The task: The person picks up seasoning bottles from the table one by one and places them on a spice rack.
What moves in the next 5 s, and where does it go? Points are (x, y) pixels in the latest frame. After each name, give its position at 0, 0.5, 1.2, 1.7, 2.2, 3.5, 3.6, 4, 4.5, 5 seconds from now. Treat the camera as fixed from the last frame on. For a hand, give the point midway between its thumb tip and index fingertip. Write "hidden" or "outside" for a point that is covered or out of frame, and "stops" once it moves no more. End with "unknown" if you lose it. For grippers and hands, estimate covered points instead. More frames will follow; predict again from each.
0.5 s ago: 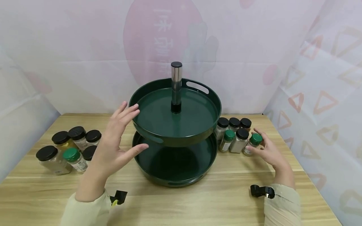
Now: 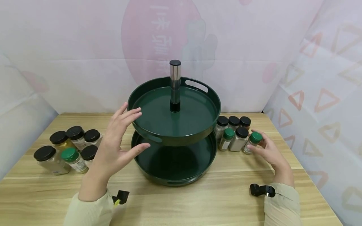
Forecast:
small green-capped spice bottle with label: (252, 143) (252, 143) (252, 143) (252, 143) (252, 143) (260, 134) (260, 133) (261, 129) (253, 118) (246, 100)
right hand: (244, 137) (242, 139) (242, 141) (243, 140) (243, 139) (249, 130) (249, 130) (250, 126) (242, 114) (234, 95)

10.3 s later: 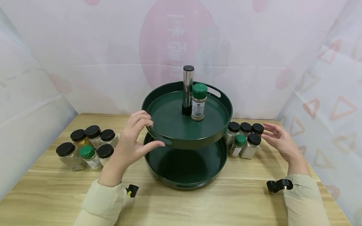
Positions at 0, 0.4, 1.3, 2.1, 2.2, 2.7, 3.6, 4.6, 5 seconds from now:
black-capped jar of red spice: (257, 131) (257, 131) (257, 131) (259, 130) (260, 130) (261, 129) (270, 116) (256, 96) (244, 93)
right hand: (256, 129) (254, 131) (249, 134) (252, 132) (254, 131) (256, 126) (267, 112) (252, 92) (240, 88)

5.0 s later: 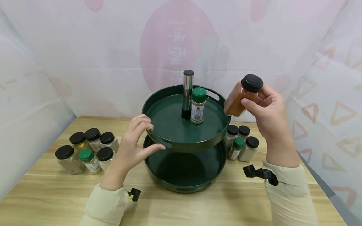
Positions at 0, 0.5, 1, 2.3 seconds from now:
black-capped jar of red spice: (243, 97) (226, 101) (221, 105) (219, 109)
right hand: (239, 91) (221, 97) (216, 101) (214, 102)

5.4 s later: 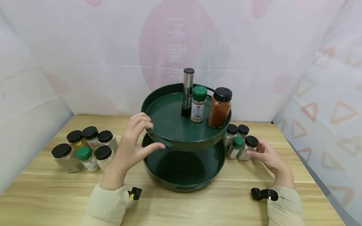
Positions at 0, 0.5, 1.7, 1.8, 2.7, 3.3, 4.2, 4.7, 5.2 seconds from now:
black-capped jar of white powder: (248, 148) (248, 149) (251, 147) (252, 146) (258, 139) (263, 135) (253, 136) (249, 129) (244, 121)
right hand: (242, 146) (242, 146) (245, 143) (246, 142) (252, 135) (258, 131) (246, 131) (243, 125) (237, 117)

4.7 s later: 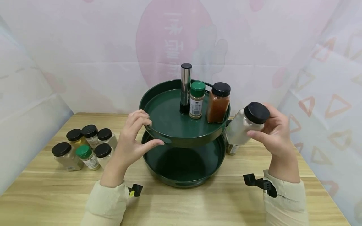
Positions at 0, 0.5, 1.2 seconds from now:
black-capped jar of white powder: (246, 124) (240, 116) (203, 106)
right hand: (242, 121) (235, 113) (196, 102)

